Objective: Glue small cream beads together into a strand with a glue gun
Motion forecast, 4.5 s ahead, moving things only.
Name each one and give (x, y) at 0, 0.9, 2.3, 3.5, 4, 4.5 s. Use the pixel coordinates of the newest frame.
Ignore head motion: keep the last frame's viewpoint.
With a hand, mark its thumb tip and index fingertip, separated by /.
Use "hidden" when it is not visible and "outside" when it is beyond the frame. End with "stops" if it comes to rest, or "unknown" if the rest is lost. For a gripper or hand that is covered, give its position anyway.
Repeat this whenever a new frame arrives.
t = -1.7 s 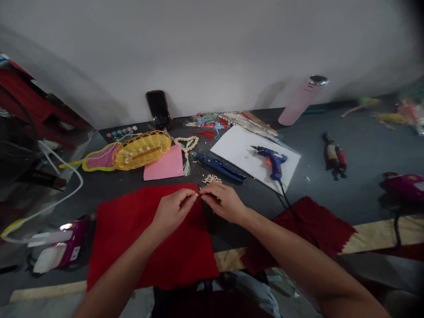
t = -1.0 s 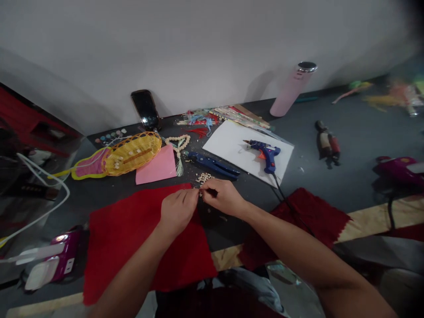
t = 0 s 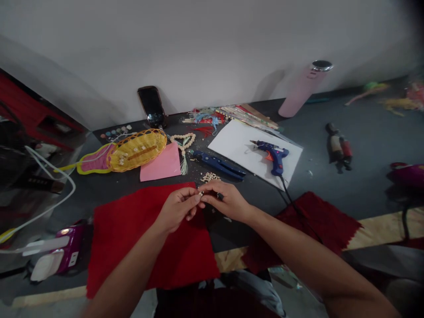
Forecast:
small cream bead: (201, 193) (200, 195) (201, 193) (201, 193) (201, 193) (195, 187)
left hand: (200, 196)/(199, 199) (200, 197)/(199, 200) (200, 197)/(201, 199) (198, 197)/(200, 197) (197, 197)/(200, 197) (194, 190)/(195, 193)
right hand: (203, 199)/(198, 192) (204, 197)/(197, 192) (205, 195)/(199, 191) (204, 195)/(201, 194) (204, 195)/(201, 195) (210, 186)/(203, 184)

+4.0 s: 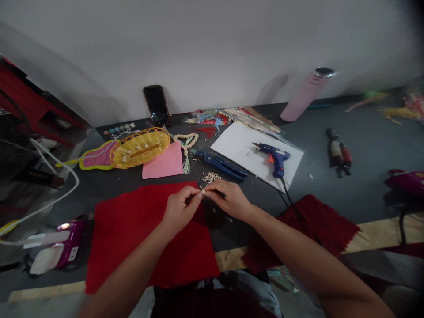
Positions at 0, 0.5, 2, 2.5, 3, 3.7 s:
dark blue pipe cutter: (216, 163) (216, 163) (221, 160) (227, 137) (223, 139) (247, 125)
small cream bead: (203, 192) (198, 185) (190, 180) stops
left hand: (200, 196)/(202, 196) (197, 189)/(197, 192) (191, 183)/(191, 187) stops
right hand: (207, 194)/(203, 194) (213, 185)/(206, 183) (230, 168)/(233, 165) (233, 162)/(235, 163) (232, 164)/(232, 165) (259, 159)/(259, 159)

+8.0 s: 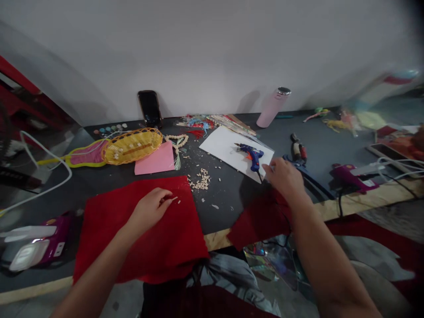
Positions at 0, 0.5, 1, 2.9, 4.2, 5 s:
blue glue gun: (252, 154) (252, 154) (252, 154) (244, 153) (224, 155) (225, 155)
dark blue pipe cutter: (311, 184) (288, 158) (274, 150) stops
thin wooden stick: (168, 201) (168, 201) (170, 201) (167, 203) (162, 207) (162, 207)
left hand: (171, 200)/(173, 196) (170, 199)/(174, 197) (171, 200)/(174, 199) (166, 200)/(172, 196) (159, 154)/(163, 149) (163, 150)/(165, 151)
right hand: (265, 168)/(272, 167) (289, 169)/(291, 162) (264, 159)/(262, 160) (243, 162)/(245, 158) (225, 163)/(221, 160) (224, 163)/(222, 160)

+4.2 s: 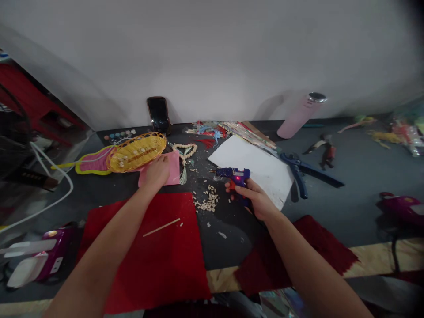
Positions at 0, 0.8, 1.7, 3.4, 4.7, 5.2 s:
blue glue gun: (237, 178) (236, 178) (238, 174) (239, 174) (242, 175) (231, 190)
left hand: (164, 165)/(169, 159) (168, 161)/(171, 161) (198, 137)/(194, 127) (205, 129)/(206, 127) (193, 193)/(194, 189) (192, 189)/(192, 185)
right hand: (236, 186)/(232, 180) (236, 186)/(233, 180) (238, 185)/(235, 180) (240, 181)/(236, 177) (241, 181)/(237, 181) (233, 197)/(224, 193)

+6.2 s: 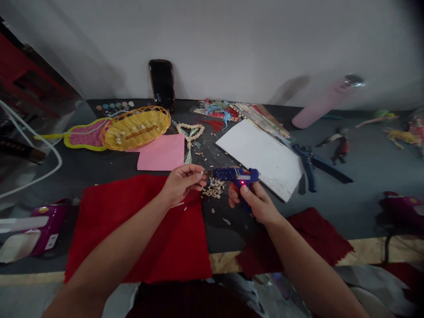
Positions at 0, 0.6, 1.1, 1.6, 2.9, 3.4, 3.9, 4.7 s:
blue glue gun: (240, 178) (240, 177) (240, 177) (241, 177) hidden (283, 162) stops
small cream bead: (202, 172) (202, 172) (202, 172) (203, 173) (204, 170) (210, 178) (211, 180) (212, 181)
left hand: (202, 175)/(203, 170) (203, 175)/(202, 170) (202, 174)/(203, 170) (202, 174)/(202, 170) (204, 175)/(205, 170) (208, 180)/(209, 175) (209, 182)/(211, 178) (210, 184)/(213, 180)

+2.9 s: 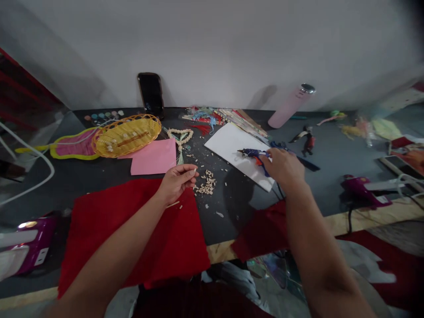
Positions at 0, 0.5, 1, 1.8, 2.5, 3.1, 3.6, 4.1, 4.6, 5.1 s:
small cream bead: (196, 169) (202, 175) stops
left hand: (196, 173)/(196, 168) (200, 177)/(201, 173) (202, 179)/(203, 176) stops

